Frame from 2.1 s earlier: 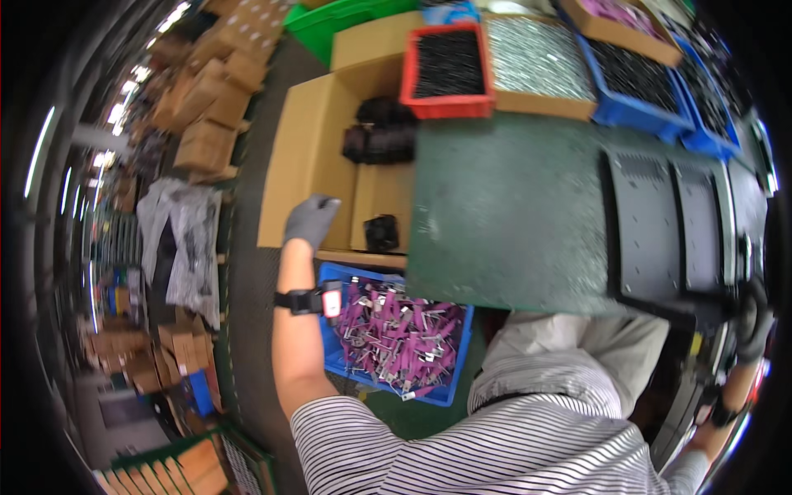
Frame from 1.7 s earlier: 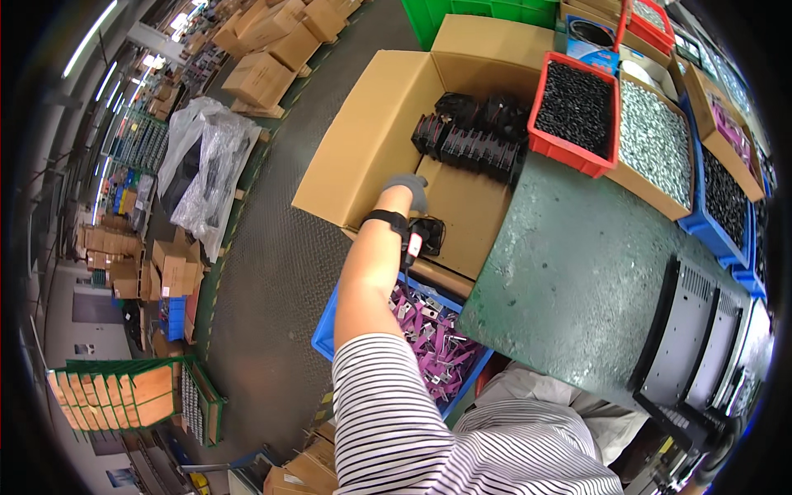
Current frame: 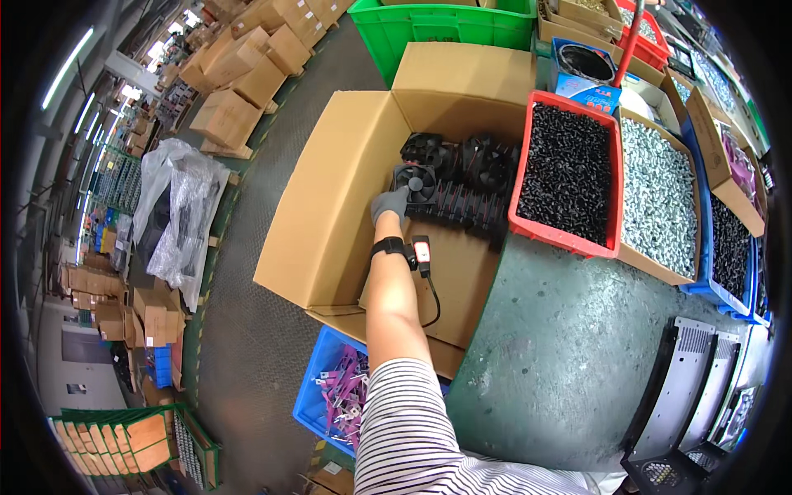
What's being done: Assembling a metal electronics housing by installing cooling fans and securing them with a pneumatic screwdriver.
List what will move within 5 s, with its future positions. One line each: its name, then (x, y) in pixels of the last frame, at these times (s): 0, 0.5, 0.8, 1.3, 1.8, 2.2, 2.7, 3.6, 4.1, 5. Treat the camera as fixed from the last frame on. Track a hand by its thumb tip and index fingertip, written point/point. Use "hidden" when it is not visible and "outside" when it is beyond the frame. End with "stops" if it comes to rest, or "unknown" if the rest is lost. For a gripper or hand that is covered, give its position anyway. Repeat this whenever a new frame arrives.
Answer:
black cooling fan with round sticker: hidden (461, 207) (686, 405) (675, 413) stops
black cooling fan: (415, 184) (371, 178) (687, 369) (726, 371) stops
left hand: (404, 186)/(393, 196) (327, 201)/(385, 204) (677, 363)/(667, 379) (733, 366)/(720, 360) (725, 259)/(726, 232) (712, 216)/(706, 174) (701, 203)/(689, 165) (683, 133)/(680, 130) (652, 77)/(654, 86) unknown

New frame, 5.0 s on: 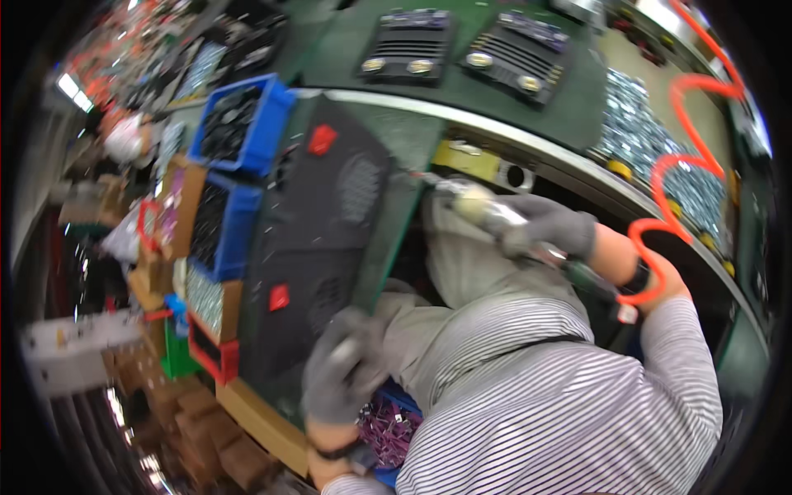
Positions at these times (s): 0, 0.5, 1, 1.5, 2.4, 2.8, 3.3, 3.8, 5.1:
black cooling fan: (293, 174) (293, 174) (293, 174) (293, 174) (293, 174) (293, 174) (314, 185) (363, 195) (360, 200)
pneumatic screwdriver with orange coiled hose: (510, 225) (520, 272) (517, 274) (511, 268) (489, 190) (484, 188) (490, 186) (500, 182) (498, 172)
left hand: (331, 355)/(347, 338) (367, 230)/(396, 221) (374, 228)/(405, 231) (371, 221)/(412, 227) (260, 281)/(269, 291) (274, 183)/(266, 170) (292, 188)/(282, 193) (351, 202)/(352, 213) (350, 167)/(370, 173)
right hand: (498, 248)/(478, 229) (539, 322)/(506, 279) (539, 326)/(499, 277) (528, 315)/(489, 258) (505, 235)/(477, 190) (507, 239)/(478, 188) (515, 238)/(485, 197) (513, 234)/(486, 185) (513, 222)/(492, 176)

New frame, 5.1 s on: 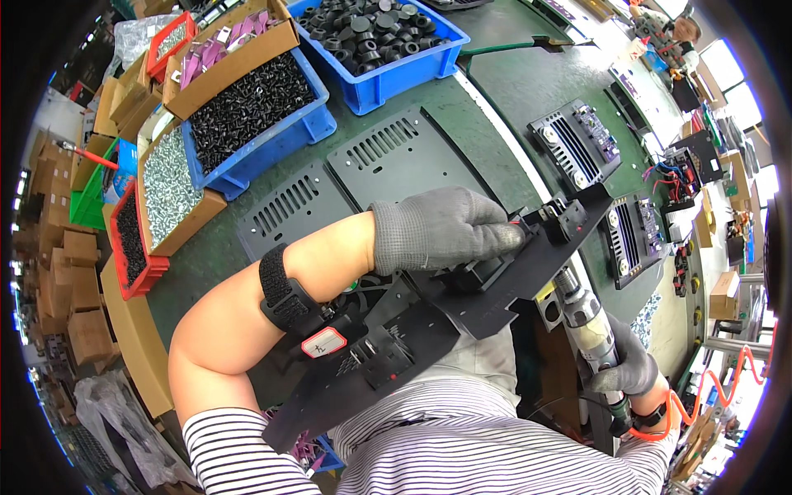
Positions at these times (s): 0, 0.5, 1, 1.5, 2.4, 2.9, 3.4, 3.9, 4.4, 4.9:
pneumatic screwdriver with orange coiled hose: (594, 340) (583, 330) (526, 382) (523, 404) (526, 402) (540, 386) (530, 381) (526, 381) (537, 383) (530, 386)
handful of small black screws: hidden hidden hidden (430, 346) (456, 346) hidden hidden hidden hidden (415, 359)
left hand: (516, 241)/(499, 243) (468, 205)/(470, 220) (238, 343)/(255, 334) (429, 323)/(453, 321) (470, 323)/(477, 319) (544, 376)/(524, 292) (445, 295)/(404, 263) (446, 294)/(418, 264) (546, 277)/(493, 208) (428, 335)/(448, 328)
right hand: (591, 391)/(575, 328) (570, 386)/(568, 319) (512, 416)/(508, 368) (517, 444)/(504, 392) (527, 444)/(509, 398) (539, 430)/(524, 383) (527, 427)/(513, 381) (522, 423)/(503, 378) (531, 429)/(518, 386) (528, 431)/(513, 384)

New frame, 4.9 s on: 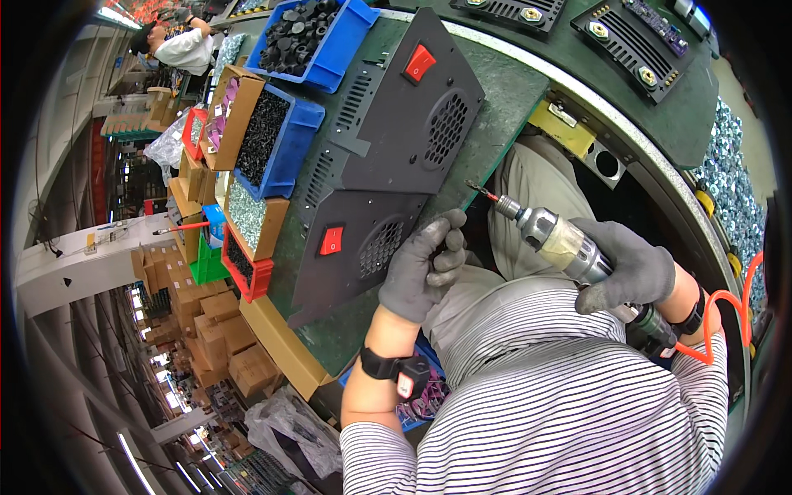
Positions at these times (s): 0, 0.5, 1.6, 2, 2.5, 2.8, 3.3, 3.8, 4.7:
pneumatic screwdriver with orange coiled hose: (573, 252) (569, 264) (566, 264) (562, 267) (576, 223) (590, 225) (595, 244) (608, 236) (597, 258)
handful of small black screws: (434, 251) (441, 218) (452, 209) (437, 203) (429, 248) (445, 252) hidden hidden hidden
left hand: (436, 225)/(460, 213) (429, 194)/(459, 190) (447, 217)/(469, 204) (423, 191)/(453, 198) (428, 213)/(444, 201) (440, 222)/(462, 211) (498, 212)/(500, 207) (518, 219)/(514, 207) (481, 226)/(487, 215)
right hand: (581, 314)/(557, 256) (575, 321)/(547, 260) (577, 318)/(548, 262) (576, 323)/(545, 260) (580, 263)/(554, 219) (602, 277)/(571, 217) (602, 293)/(577, 235) (613, 283)/(590, 226) (607, 312)/(581, 251)

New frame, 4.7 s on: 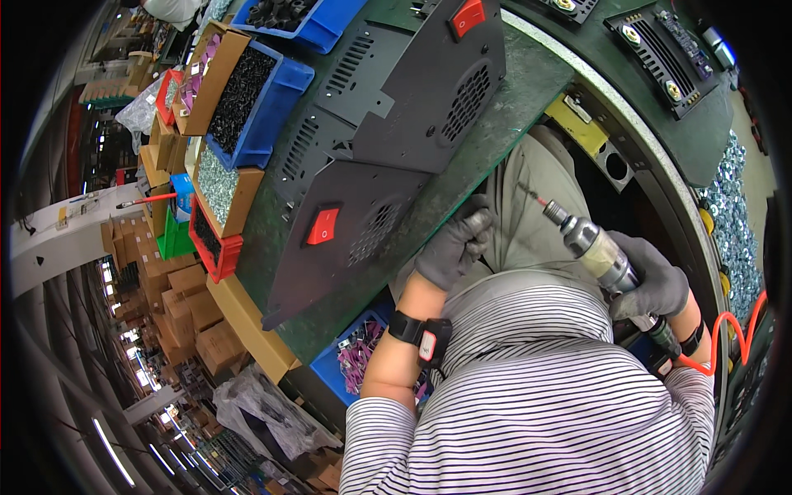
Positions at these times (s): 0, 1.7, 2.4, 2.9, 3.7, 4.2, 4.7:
pneumatic screwdriver with orange coiled hose: (606, 264) (607, 270) (605, 269) (602, 277) (567, 287) (554, 275) (553, 275)
handful of small black screws: hidden hidden hidden (487, 247) (444, 225) (436, 215) hidden
left hand: (480, 215)/(487, 203) (517, 211)/(520, 207) (519, 201)/(515, 184) (479, 236)/(496, 229) (430, 215)/(445, 189) (418, 212)/(422, 172) (430, 216)/(432, 175)
right hand: (615, 322)/(588, 254) (612, 323)/(593, 254) (612, 322)/(590, 259) (609, 335)/(587, 269) (576, 352)/(547, 285) (563, 338)/(534, 276) (563, 339)/(536, 273)

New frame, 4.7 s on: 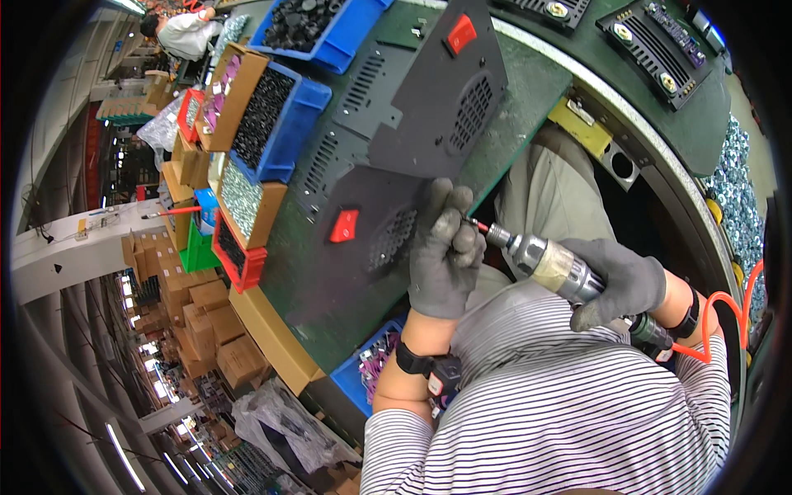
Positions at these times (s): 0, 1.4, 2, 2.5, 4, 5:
pneumatic screwdriver with orange coiled hose: (563, 272) (560, 226) (579, 242) (596, 259) (593, 267) (605, 179)
handful of small black screws: hidden hidden hidden (464, 239) (466, 211) hidden
left hand: (443, 221)/(444, 183) (434, 116)/(390, 148) (476, 238)/(489, 228) (464, 214)/(480, 190) (454, 188)/(489, 189) (456, 97)/(395, 63)
right hand: (575, 334)/(547, 272) (568, 264)/(541, 232) (587, 302)/(561, 245) (602, 325)/(573, 260) (602, 334)/(572, 268) (609, 221)/(580, 177)

